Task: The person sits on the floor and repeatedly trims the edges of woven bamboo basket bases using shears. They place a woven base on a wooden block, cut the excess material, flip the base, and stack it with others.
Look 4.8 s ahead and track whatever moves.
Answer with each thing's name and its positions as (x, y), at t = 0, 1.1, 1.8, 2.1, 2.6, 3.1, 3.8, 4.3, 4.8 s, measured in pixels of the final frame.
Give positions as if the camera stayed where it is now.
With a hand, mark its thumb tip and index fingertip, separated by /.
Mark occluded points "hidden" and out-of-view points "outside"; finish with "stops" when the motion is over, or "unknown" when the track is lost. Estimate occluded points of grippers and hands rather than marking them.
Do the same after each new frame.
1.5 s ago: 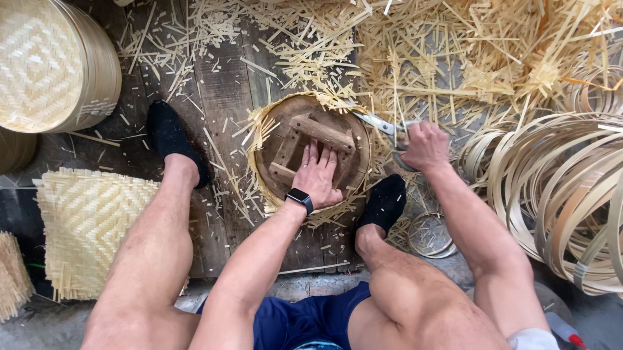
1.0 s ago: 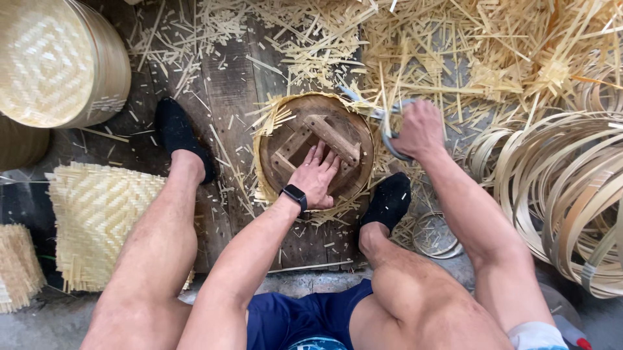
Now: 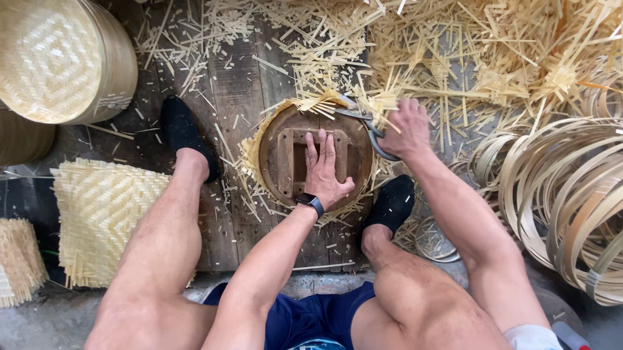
large metal shears: (371, 118) (388, 143) (380, 121) (384, 121) (375, 117) (372, 117) (390, 126) (415, 85) (460, 89)
round wooden block: (314, 156) (317, 155) (319, 151) (320, 152) (322, 152) (322, 155) (321, 156) (322, 156) (332, 162)
round woven bamboo tray: (312, 155) (317, 154) (319, 150) (320, 151) (321, 152) (321, 155) (320, 156) (322, 157) (331, 163)
left hand: (349, 180)/(329, 133) (357, 148)/(310, 137) (358, 169)/(324, 133) (355, 178)/(331, 135) (346, 188)/(336, 142) (331, 199)/(340, 153) (308, 200)/(340, 167) (324, 191)/(338, 171) (352, 105)/(346, 104)
right hand: (381, 131)/(402, 117) (398, 152)/(414, 150) (388, 135)/(409, 121) (394, 132)/(417, 123) (395, 130)/(412, 115) (390, 129)/(405, 117) (397, 138)/(418, 121) (421, 104)/(430, 108) (373, 152)/(377, 154)

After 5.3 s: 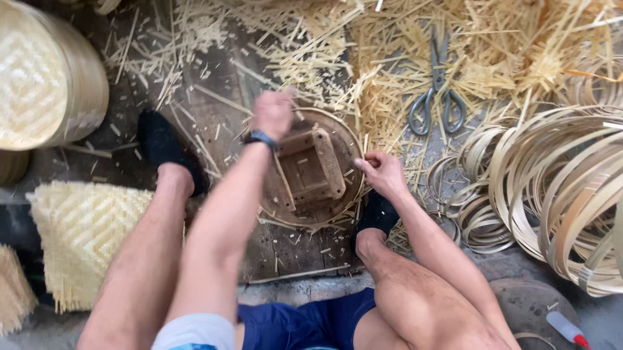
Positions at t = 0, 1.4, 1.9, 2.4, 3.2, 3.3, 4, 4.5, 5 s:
round wooden block: (311, 167) (301, 162) (360, 151) (357, 155) (305, 148) stops
round woven bamboo tray: (311, 167) (300, 162) (345, 145) (266, 100) (293, 146) (295, 143) (290, 127) (53, 59) outside
left hand: (296, 97)/(290, 115) (292, 203)/(288, 205) (313, 204)/(301, 164) (177, 122)/(202, 109) (360, 195)/(353, 155) (355, 197)/(348, 155) (335, 192)/(345, 169) (128, 134)/(131, 120) (73, 127)/(70, 109)
right hand: (359, 163)/(364, 161) (351, 160)/(362, 145) (366, 154)/(352, 144) (390, 164)/(366, 160) (370, 180)/(366, 186) (356, 183)/(360, 187) (404, 161)/(404, 151) (381, 170)/(378, 163) (384, 168)/(384, 162)

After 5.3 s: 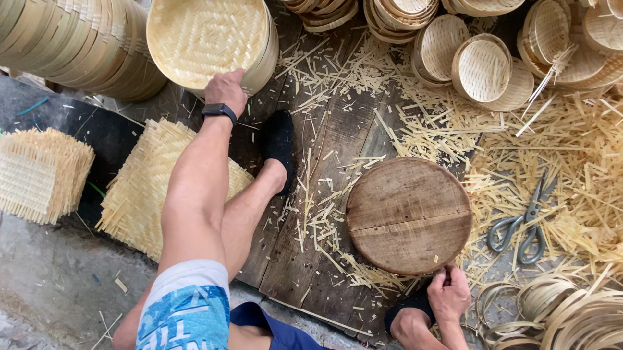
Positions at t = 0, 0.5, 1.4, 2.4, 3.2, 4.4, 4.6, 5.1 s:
round woven bamboo tray: (207, 32) (201, 30) (220, 53) stops
square woven bamboo mat: (156, 190) (156, 190) (156, 190) (193, 141) (406, 213) (403, 207) (399, 207) (385, 190)
left hand: (237, 87)/(240, 77) (221, 100)/(216, 75) (229, 238)/(186, 206) (166, 228)/(175, 207) (347, 195)/(338, 191) (347, 195)/(340, 185) (347, 196)/(341, 186) (340, 184)/(333, 171)
right hand: (443, 270)/(444, 263) (443, 268)/(444, 262) (444, 263)/(444, 260) (449, 260)/(450, 258) (449, 255)/(466, 250) (449, 240)/(471, 233) (448, 243)/(451, 235) (506, 278)/(541, 278)

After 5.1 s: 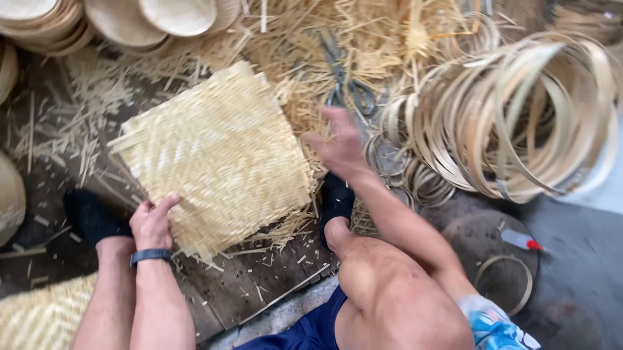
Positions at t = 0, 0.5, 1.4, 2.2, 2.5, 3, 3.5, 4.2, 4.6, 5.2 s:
thin bamboo hoop: hidden hidden (370, 160) (209, 189) (181, 178) (197, 169) (203, 166) (205, 162) (199, 162) (200, 162)
left hand: (175, 197)/(161, 194) (155, 181)/(114, 183) (310, 229)/(262, 186) (108, 213)/(132, 221) (104, 214)/(119, 210) (151, 202)/(142, 198) (156, 199)/(151, 196) (161, 197)/(155, 196) (156, 137)/(141, 125) (168, 112)/(173, 110)
right hand: (312, 136)/(328, 113) (542, 192)/(604, 167) (475, 77)/(432, 107) (286, 89)/(291, 115) (258, 126)/(258, 120) (259, 141)/(257, 133) (258, 137)/(259, 129) (265, 138)/(266, 131) (225, 200)/(212, 178) (198, 149)/(182, 135)

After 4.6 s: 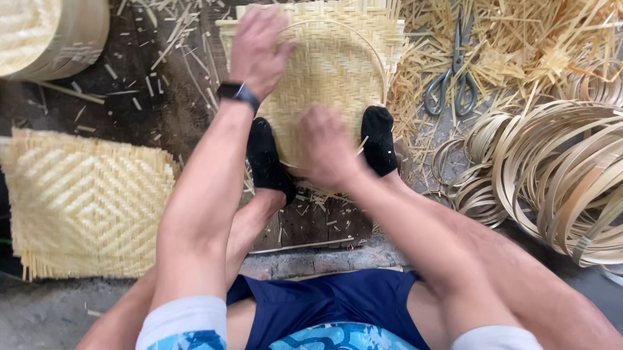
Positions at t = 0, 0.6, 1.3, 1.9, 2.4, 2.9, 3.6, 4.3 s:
round wooden block: hidden hidden hidden hidden hidden hidden (321, 118) (330, 137)
square woven bamboo mat: (316, 87) (319, 106) (318, 110) (315, 107) (322, 95) (319, 81) (325, 109) (328, 133)
thin bamboo hoop: (321, 95) (325, 96) (322, 99) (316, 99) (323, 101) (319, 86) (325, 118) (330, 135)
left hand: (289, 47)/(279, 26) (311, 26)/(312, 26) (299, 22)/(293, 46) (269, 37)/(269, 40) (273, 64)/(260, 50) (225, 76)/(222, 82) (232, 103)/(224, 95) (345, 90)/(341, 70)
right hand: (317, 144)/(314, 116) (325, 81)/(322, 58) (365, 41)/(364, 71) (349, 79)/(348, 67) (302, 164)/(293, 136) (433, 86)/(442, 74) (422, 78)/(396, 84) (365, 115)/(377, 113)

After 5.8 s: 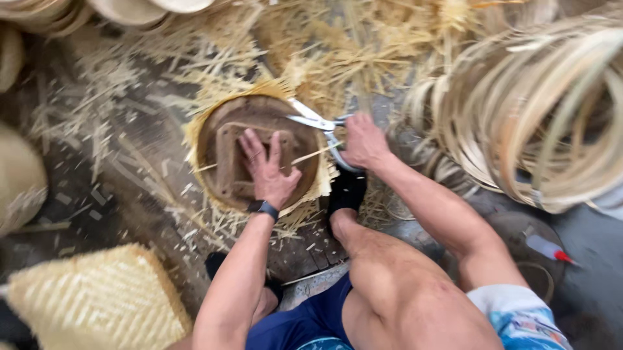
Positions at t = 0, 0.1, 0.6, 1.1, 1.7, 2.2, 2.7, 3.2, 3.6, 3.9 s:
large metal shears: (326, 125) (328, 128) (320, 113) (310, 112) (298, 119) (288, 111) (287, 111) (298, 108) (270, 115) (295, 116)
round wooden block: (258, 152) (258, 153) (254, 157) (252, 158) (253, 162) (256, 163) (252, 165) (246, 164) stops
square woven bamboo mat: (258, 152) (258, 153) (253, 158) (251, 161) (251, 162) (252, 165) (249, 167) (241, 165) stops
thin bamboo hoop: (258, 152) (258, 153) (253, 158) (250, 160) (251, 162) (253, 164) (249, 166) (244, 165) stops
left hand: (298, 171)/(278, 131) (297, 171)/(276, 132) (291, 182)/(280, 140) (279, 196)/(287, 156) (299, 167)/(257, 144) (296, 179)/(259, 144) (287, 196)/(265, 152) (269, 200)/(263, 157) (292, 173)/(245, 153) (291, 188)/(256, 154)
right hand: (340, 146)/(353, 124) (342, 140)/(356, 129) (342, 114)/(347, 105) (338, 116)/(339, 99) (330, 125)/(340, 113) (324, 113)/(331, 100) (321, 105)/(332, 100) (323, 104)/(334, 100) (307, 119)/(318, 105) (321, 118)/(333, 104)

